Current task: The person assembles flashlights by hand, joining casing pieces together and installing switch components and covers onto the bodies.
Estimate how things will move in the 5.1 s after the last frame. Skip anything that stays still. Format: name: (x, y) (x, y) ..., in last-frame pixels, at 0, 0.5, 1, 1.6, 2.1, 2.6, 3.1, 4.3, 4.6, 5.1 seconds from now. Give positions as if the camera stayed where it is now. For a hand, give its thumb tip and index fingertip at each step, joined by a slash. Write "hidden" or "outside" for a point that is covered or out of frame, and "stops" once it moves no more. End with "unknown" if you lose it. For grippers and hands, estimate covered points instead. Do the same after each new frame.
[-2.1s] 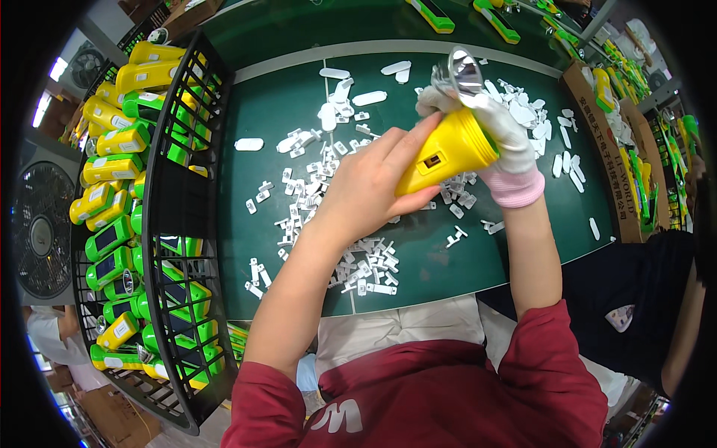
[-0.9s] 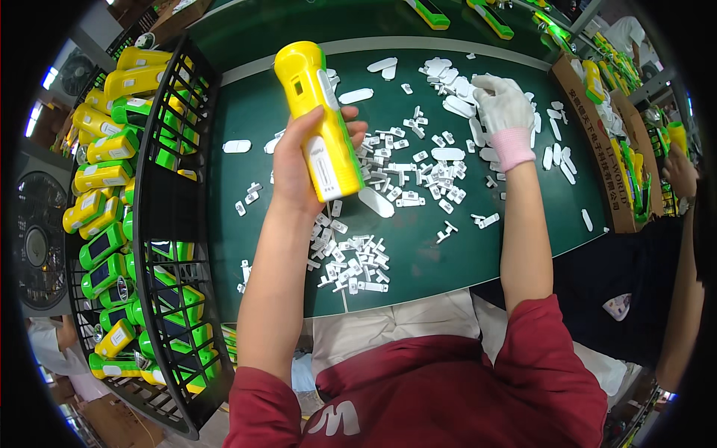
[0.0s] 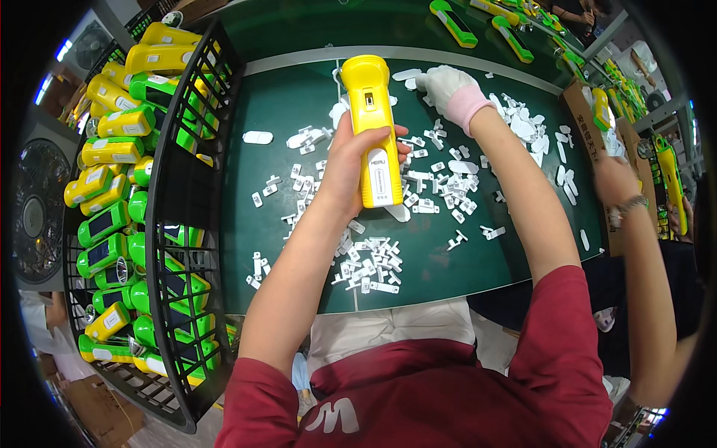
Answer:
yellow and green flashlight: (384, 133) (398, 143) (414, 145) (418, 145) (409, 143) (406, 144) (411, 143) (428, 151) (428, 151) (430, 146)
right hand: (431, 91)/(423, 85) (416, 118)/(415, 114) (419, 126)/(425, 110) (423, 121)/(423, 91) (424, 125)/(431, 112) (418, 138)/(429, 118) (424, 127)/(433, 114) (436, 117)/(421, 100) (425, 118)/(419, 99) (424, 123)/(420, 95)

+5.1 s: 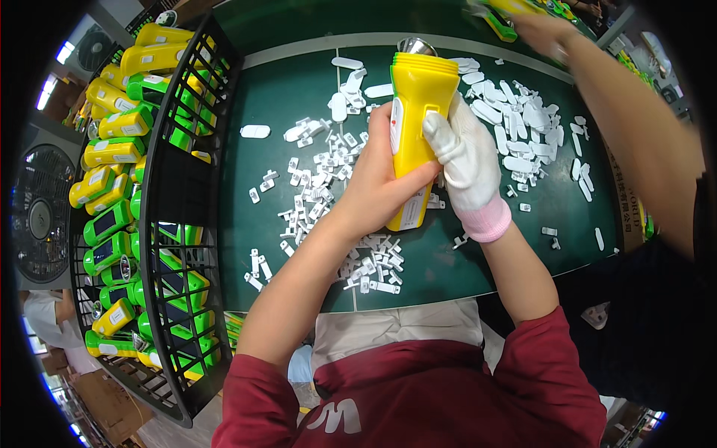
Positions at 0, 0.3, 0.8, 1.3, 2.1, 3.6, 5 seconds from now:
yellow and green flashlight: (418, 139) (429, 122) hidden hidden (647, 164) hidden hidden
left hand: (436, 166)/(405, 108) (443, 177)/(408, 111) (437, 177)/(404, 111) (430, 176)/(427, 115) unknown
right hand: (423, 112)/(420, 81) (434, 110)/(425, 85) (422, 121)/(427, 78) (490, 210)/(425, 198) (633, 164)/(643, 172) (469, 208)/(472, 186) (464, 218)/(470, 195)

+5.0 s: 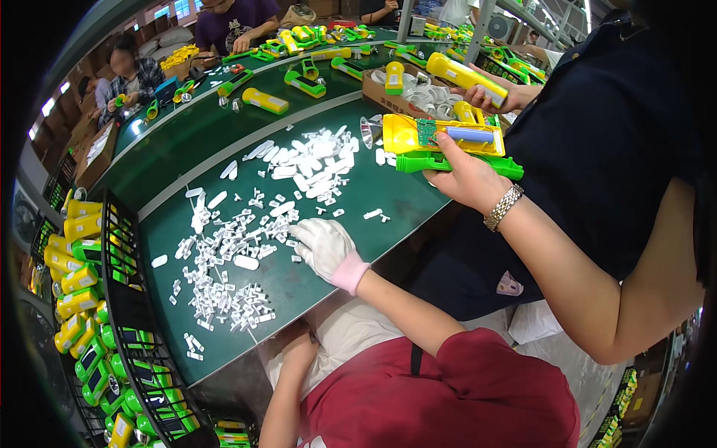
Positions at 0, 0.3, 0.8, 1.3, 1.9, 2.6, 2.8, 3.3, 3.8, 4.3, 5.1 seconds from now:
left hand: (316, 341)/(308, 329) (315, 341)/(309, 333) (322, 355)/(318, 351) (265, 297)/(261, 294) (248, 290)/(242, 280) (242, 300)/(239, 292) (240, 301)/(237, 294) (239, 301)/(237, 294) (241, 299)/(239, 292) (241, 298)/(238, 291) (382, 388)/(416, 379)

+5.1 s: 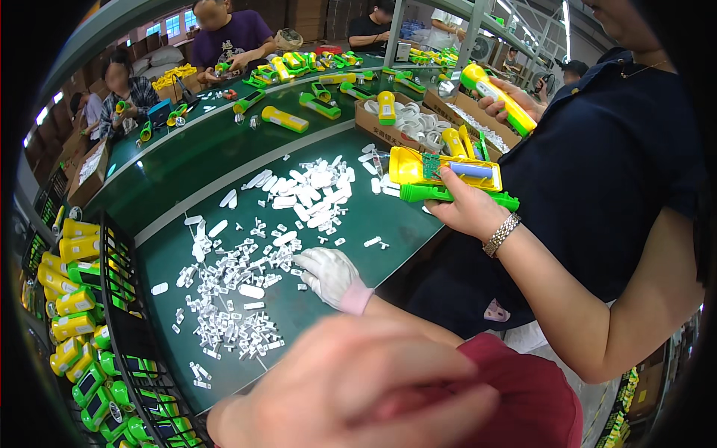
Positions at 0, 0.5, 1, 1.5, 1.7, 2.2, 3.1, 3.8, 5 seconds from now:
left hand: (426, 397)/(459, 383) outside outside (396, 394)/(441, 351) (381, 377)/(417, 338) (335, 320)/(359, 284) (314, 309)/(334, 273) (257, 320)/(257, 299) (224, 358)/(192, 349)
right hand: (304, 276)/(298, 261) (307, 272)/(302, 258) (308, 274)/(300, 257) (308, 274)/(302, 257) (307, 275)/(301, 257) (333, 266)/(321, 261) (322, 274)/(313, 269) (385, 244)/(395, 225) (332, 229)/(323, 227)

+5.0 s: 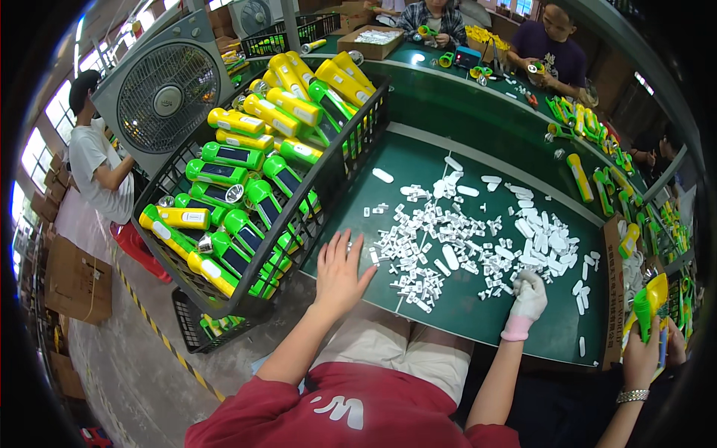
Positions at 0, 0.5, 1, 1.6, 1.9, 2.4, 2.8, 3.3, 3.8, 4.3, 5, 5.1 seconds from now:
pile of small white plastic switch parts: (423, 237) (423, 237) (423, 237) (423, 237) (425, 244) (390, 210) (383, 216) (376, 217) (372, 216) (382, 211) stops
left hand: (369, 266)/(356, 236) (373, 263)/(357, 232) (401, 259)/(388, 225) (397, 297)/(400, 280) (430, 305)/(436, 266) (377, 232)/(369, 207) (422, 279)/(422, 242) (416, 240)/(415, 209) (425, 220)/(422, 197) (374, 258)/(375, 241) (355, 277)/(353, 255) (357, 281)/(356, 260)
right hand: (525, 280)/(522, 271) (523, 276)/(513, 276) (524, 275)/(518, 276) (482, 283)/(516, 269) (453, 264)/(487, 245) (396, 222)/(421, 201) (451, 224)/(469, 208) (428, 177)/(428, 165) (485, 219)/(491, 204) (466, 193)/(466, 205) (397, 111)/(391, 98) (396, 112)/(393, 101)

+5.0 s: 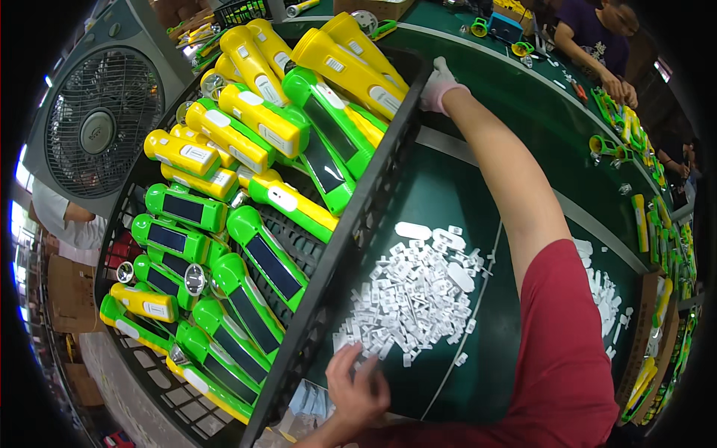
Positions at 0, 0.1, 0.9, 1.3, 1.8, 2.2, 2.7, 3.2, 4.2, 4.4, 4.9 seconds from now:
green and yellow solar flashlight: hidden hidden (528, 347) (536, 424) (562, 341) (554, 341) (556, 354) (557, 361) (567, 389) (562, 375) (556, 362)
left hand: (373, 371)/(372, 354) (376, 375)/(375, 359) (402, 342)/(423, 332) (509, 346)/(524, 361) (535, 284)/(532, 289) (535, 297)/(535, 306) (539, 317)/(533, 316) (538, 325)/(542, 309) (522, 386)/(534, 358) (538, 374)/(538, 347) (528, 356)/(534, 316)
right hand: (428, 101)/(419, 80) (426, 101)/(421, 83) (552, 281)/(546, 269) (540, 349)/(543, 333) (539, 317)/(560, 284) (544, 314)/(566, 285) (544, 319)/(572, 292) (542, 326)/(574, 295) (603, 340)/(590, 312) (598, 315)/(577, 292) (546, 324)/(551, 297)

